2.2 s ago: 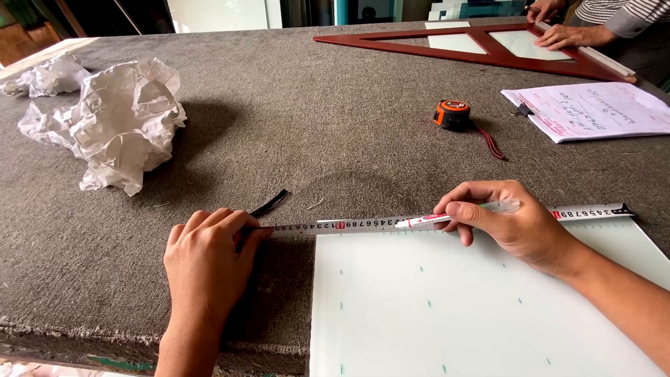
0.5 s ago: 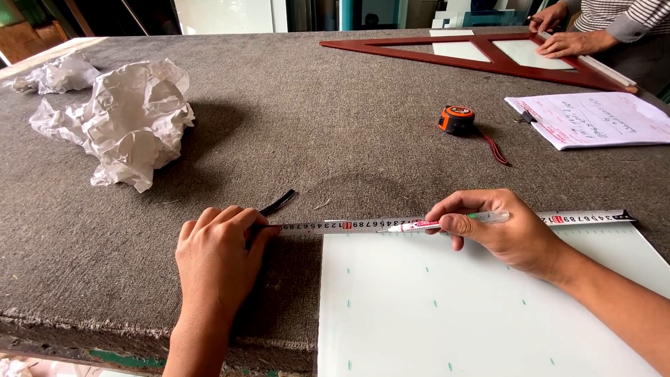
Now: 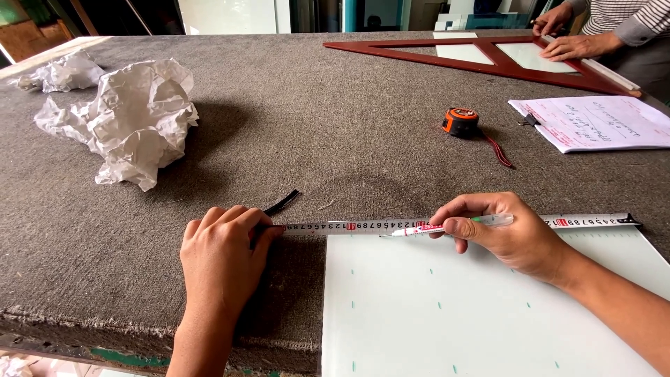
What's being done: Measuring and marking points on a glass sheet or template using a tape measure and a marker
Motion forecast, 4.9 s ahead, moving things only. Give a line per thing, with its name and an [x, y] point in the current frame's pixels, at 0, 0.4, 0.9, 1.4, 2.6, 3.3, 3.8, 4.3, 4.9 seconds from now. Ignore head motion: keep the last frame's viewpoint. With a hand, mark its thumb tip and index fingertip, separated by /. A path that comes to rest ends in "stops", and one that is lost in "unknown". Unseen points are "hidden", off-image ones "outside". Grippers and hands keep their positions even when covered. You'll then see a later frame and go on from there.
white marker pen: [448, 226] [453, 222] [449, 218] [442, 224] [436, 223] [432, 225] [428, 225] [426, 225] [441, 219]
right hand: [442, 224]/[432, 228] [448, 216]/[437, 223] [445, 208]/[434, 211] [436, 220]/[425, 219] [429, 217]/[419, 215] [425, 222]/[416, 220] [420, 222]/[410, 219] [418, 222]/[409, 218] [433, 212]/[422, 219]

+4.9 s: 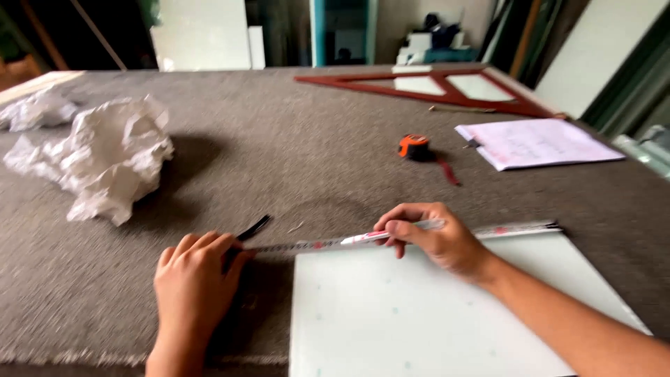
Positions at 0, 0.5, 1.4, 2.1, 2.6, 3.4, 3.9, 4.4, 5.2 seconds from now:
black and red tape measure: [231, 257] [212, 210] [173, 194] [174, 191] [174, 187] [203, 182] [204, 186] [207, 185] hidden
white marker pen: [393, 232] [628, 134] [651, 160] [615, 159] [601, 161] hidden hidden hidden [607, 154]
left hand: [250, 253]/[238, 254] [237, 206]/[230, 220] [189, 177]/[189, 193] [191, 174]/[190, 191] [192, 170]/[194, 189] [216, 176]/[211, 177] [221, 174]/[207, 175] [219, 182]/[217, 177] unknown
right hand: [385, 227]/[377, 234] [645, 111]/[629, 131] outside/[652, 143] [614, 154]/[593, 164] [596, 156]/[578, 168] unknown

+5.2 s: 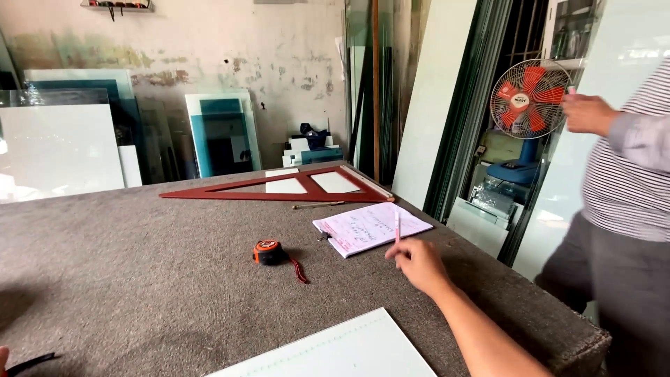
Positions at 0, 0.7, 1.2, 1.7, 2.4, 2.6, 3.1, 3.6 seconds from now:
white marker pen: [398, 232] [402, 225] [393, 234] [407, 222] [402, 222] [397, 226] [409, 233] [408, 237]
right hand: [398, 251]/[387, 253] [394, 254]/[385, 253] [389, 259]/[379, 260] [391, 250]/[386, 229] [389, 253]/[387, 229] [388, 256]/[382, 231] [403, 242]/[395, 238] [403, 253]/[391, 253]

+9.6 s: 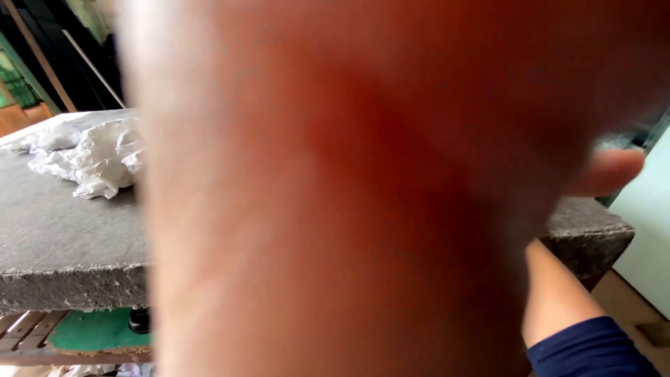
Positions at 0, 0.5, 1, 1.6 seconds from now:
black and red tape measure: hidden hidden [178, 181] [198, 183]

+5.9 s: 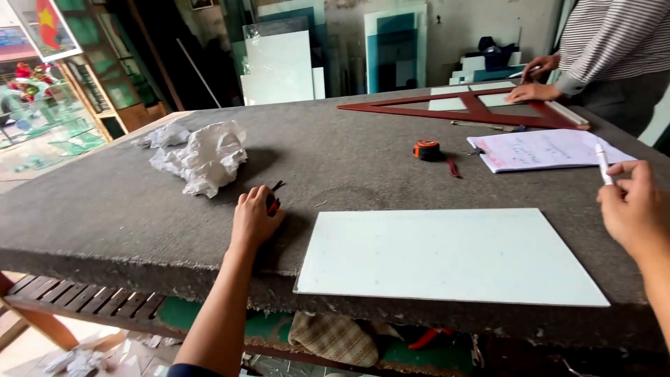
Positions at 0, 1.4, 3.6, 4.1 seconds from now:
black and red tape measure: [271, 204] [420, 225] hidden hidden
white marker pen: [604, 168] [468, 203] hidden outside
left hand: [280, 212]/[272, 200] [433, 239]/[434, 203] [326, 227]/[321, 230] [331, 233]/[323, 229]
right hand: [612, 189]/[615, 175] [446, 235]/[454, 230] unknown

